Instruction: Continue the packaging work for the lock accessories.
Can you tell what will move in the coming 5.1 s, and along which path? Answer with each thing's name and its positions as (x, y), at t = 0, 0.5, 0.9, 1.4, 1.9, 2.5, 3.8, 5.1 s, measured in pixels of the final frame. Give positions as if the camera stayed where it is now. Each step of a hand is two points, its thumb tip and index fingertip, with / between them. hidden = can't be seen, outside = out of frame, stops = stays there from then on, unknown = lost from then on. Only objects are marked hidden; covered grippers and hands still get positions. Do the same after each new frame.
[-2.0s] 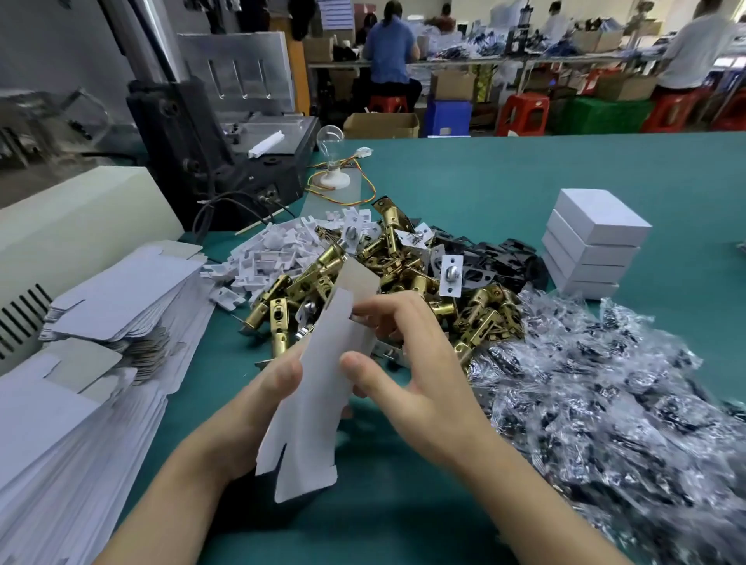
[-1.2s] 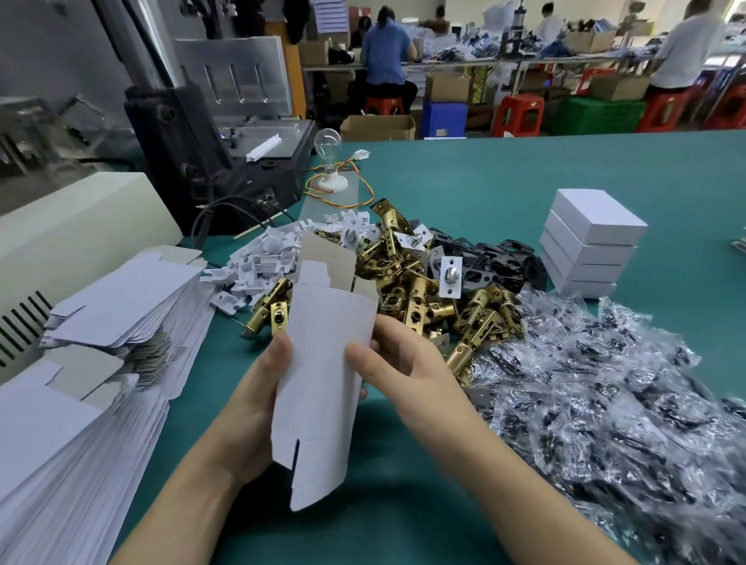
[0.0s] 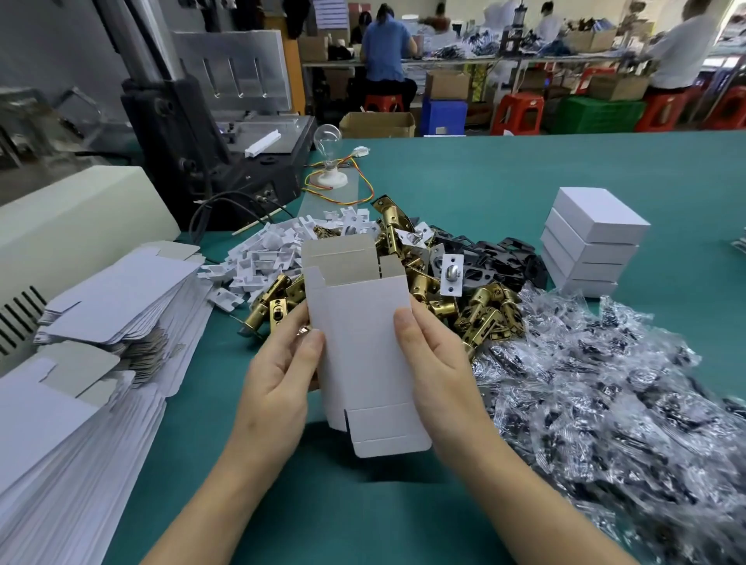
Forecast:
white paper box: (364, 347) (353, 357) (351, 351) (349, 368) (362, 375) (367, 404) (366, 418) (360, 438)
left hand: (321, 332)/(329, 289) (360, 351)/(347, 312) (334, 340)/(338, 320) (297, 316)/(304, 282) (319, 341)/(323, 297) (327, 340)/(339, 338) (325, 342)/(334, 332) (331, 349)/(341, 345)
right hand: (396, 309)/(370, 287) (382, 321)/(389, 266) (380, 325)/(374, 312) (381, 323)/(402, 278) (371, 328)/(378, 285) (373, 324)/(372, 340) (369, 324)/(365, 322) (338, 368)/(351, 328)

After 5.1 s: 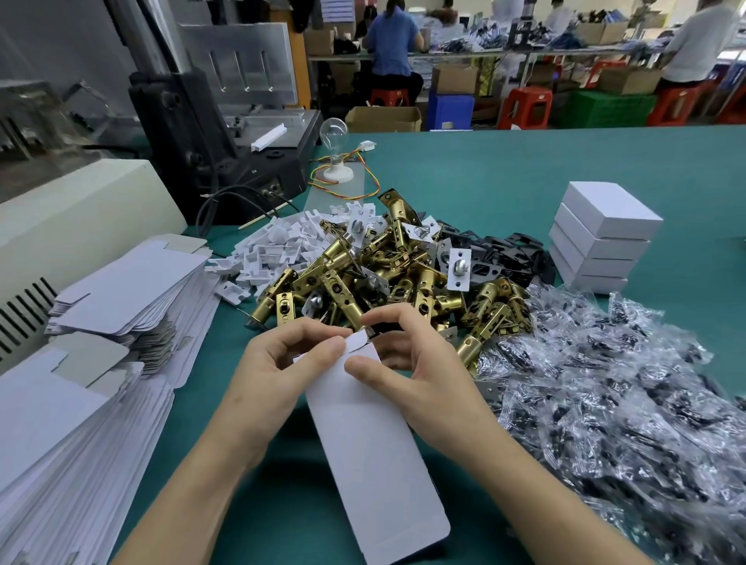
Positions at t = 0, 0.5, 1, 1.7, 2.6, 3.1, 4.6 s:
white paper box: (367, 431) (361, 443) (362, 445) (370, 454) (364, 431) (388, 401) (348, 348)
left hand: (339, 341)/(348, 339) (347, 348)/(347, 349) (347, 354)/(344, 358) (351, 358)/(343, 365) (338, 334)/(345, 345) (343, 332)/(353, 309) (342, 350)/(346, 333)
right hand: (345, 361)/(358, 321) (335, 374)/(348, 337) (334, 374)/(355, 357) (329, 384)/(361, 360) (354, 359)/(354, 334) (388, 320)/(383, 308) (357, 360)/(368, 315)

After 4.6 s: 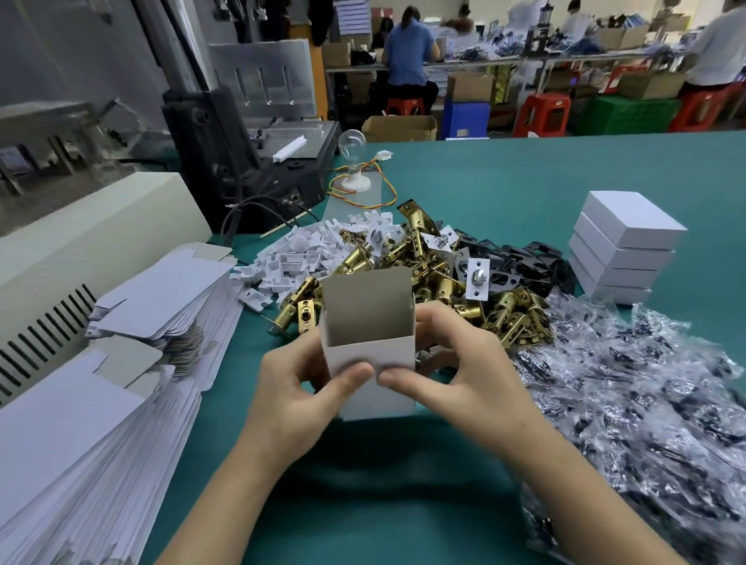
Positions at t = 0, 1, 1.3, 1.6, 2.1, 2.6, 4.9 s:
white paper box: (371, 355) (389, 388) (390, 386) (391, 385) (382, 372) (371, 371) (384, 368)
brass door latch: (416, 219) (416, 219) (413, 226) (418, 232) (400, 154) (383, 289) hidden
left hand: (365, 358)/(369, 341) (411, 421)/(404, 390) (411, 420)/(403, 389) (412, 419)/(402, 391) (408, 406)/(394, 365) (396, 395)/(381, 350) (401, 405)/(388, 372)
right hand: (379, 368)/(390, 324) (428, 215)/(424, 205) (437, 219)/(395, 225) (427, 216)/(400, 224) (390, 175)/(393, 167) (382, 308)/(382, 295) (262, 231)/(245, 219)

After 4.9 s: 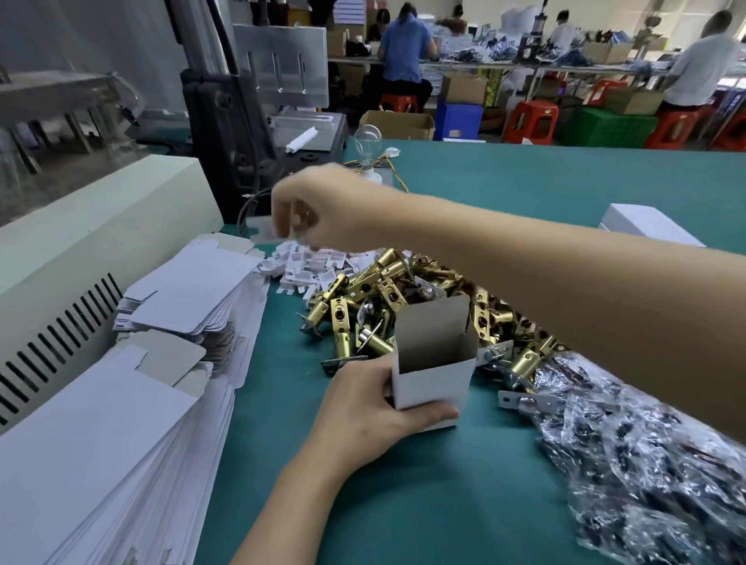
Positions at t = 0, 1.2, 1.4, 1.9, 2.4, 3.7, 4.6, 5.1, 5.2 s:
left hand: (455, 408)/(434, 374) (464, 395)/(442, 358) (466, 396)/(443, 357) (466, 397)/(444, 358) (458, 386)/(440, 345) (464, 394)/(435, 354) (455, 397)/(413, 364) (455, 398)/(425, 367) (456, 400)/(436, 358)
right hand: (309, 227)/(290, 213) (492, 250)/(464, 247) (544, 233)/(524, 234) (536, 282)/(549, 283) (494, 211)/(498, 206) (500, 271)/(495, 276) (560, 362)/(565, 347) (565, 365)/(576, 359) (586, 353)/(582, 359)

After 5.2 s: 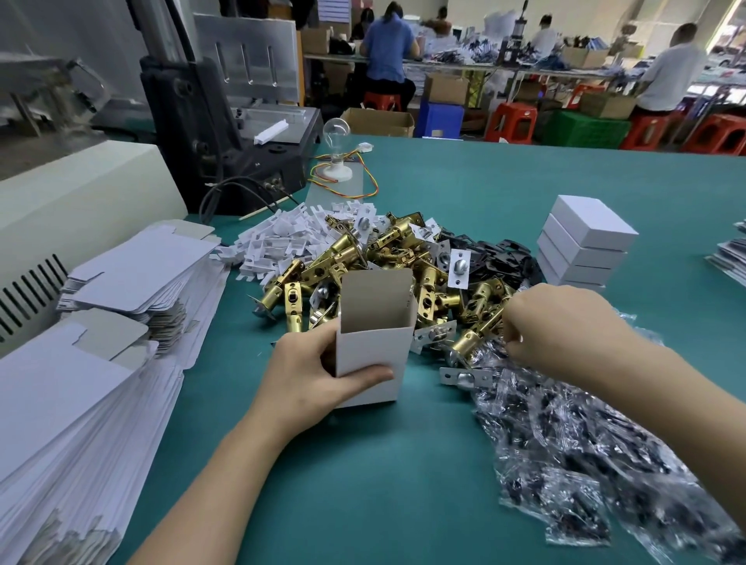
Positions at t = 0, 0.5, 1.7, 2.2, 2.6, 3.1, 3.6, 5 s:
white paper box: (374, 343) (368, 337) (364, 340) (368, 346) (368, 352) stops
left hand: (390, 372)/(376, 334) (390, 364)/(370, 328) (347, 312)/(355, 303) (336, 305)/(345, 291) (340, 308)/(356, 303) (357, 321)/(356, 313) (345, 312)/(360, 308) (340, 315)/(354, 307)
right hand: (520, 330)/(517, 336) (453, 253)/(452, 263) (380, 312)/(379, 299) (392, 305)/(376, 318) (391, 306)/(394, 303) (384, 317)/(373, 308) (386, 315)/(371, 302) (402, 320)/(376, 308)

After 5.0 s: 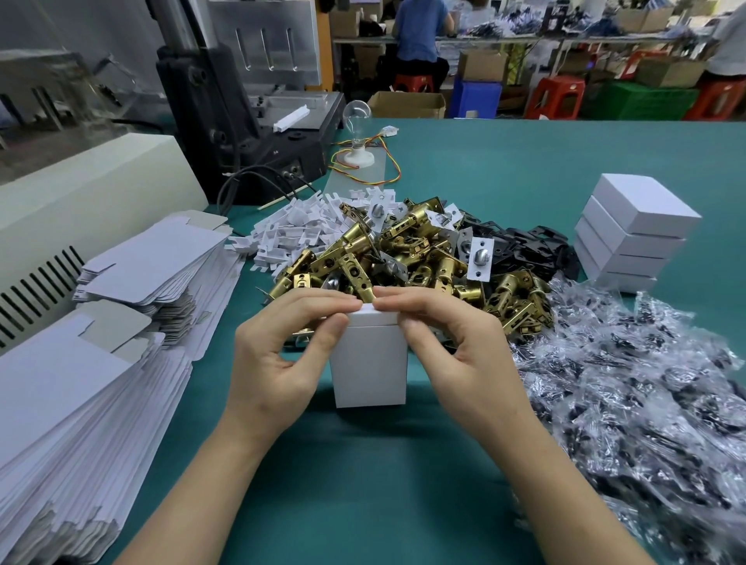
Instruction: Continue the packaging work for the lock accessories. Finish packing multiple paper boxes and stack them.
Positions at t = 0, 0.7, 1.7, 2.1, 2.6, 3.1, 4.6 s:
white paper box: (369, 358) (370, 361) (371, 355) (361, 339) (391, 243) (525, 165) (501, 212)
left hand: (339, 310)/(354, 302) (349, 316)/(359, 314) (354, 327)/(369, 290) (343, 300)/(338, 284) (279, 274)/(317, 251) (327, 298)/(362, 291) (362, 329)/(394, 326)
right hand: (407, 317)/(378, 303) (391, 323)/(383, 314) (393, 326)/(386, 314) (351, 346)/(392, 277) (381, 298)/(423, 220) (516, 173)/(551, 164) (524, 228)/(529, 201)

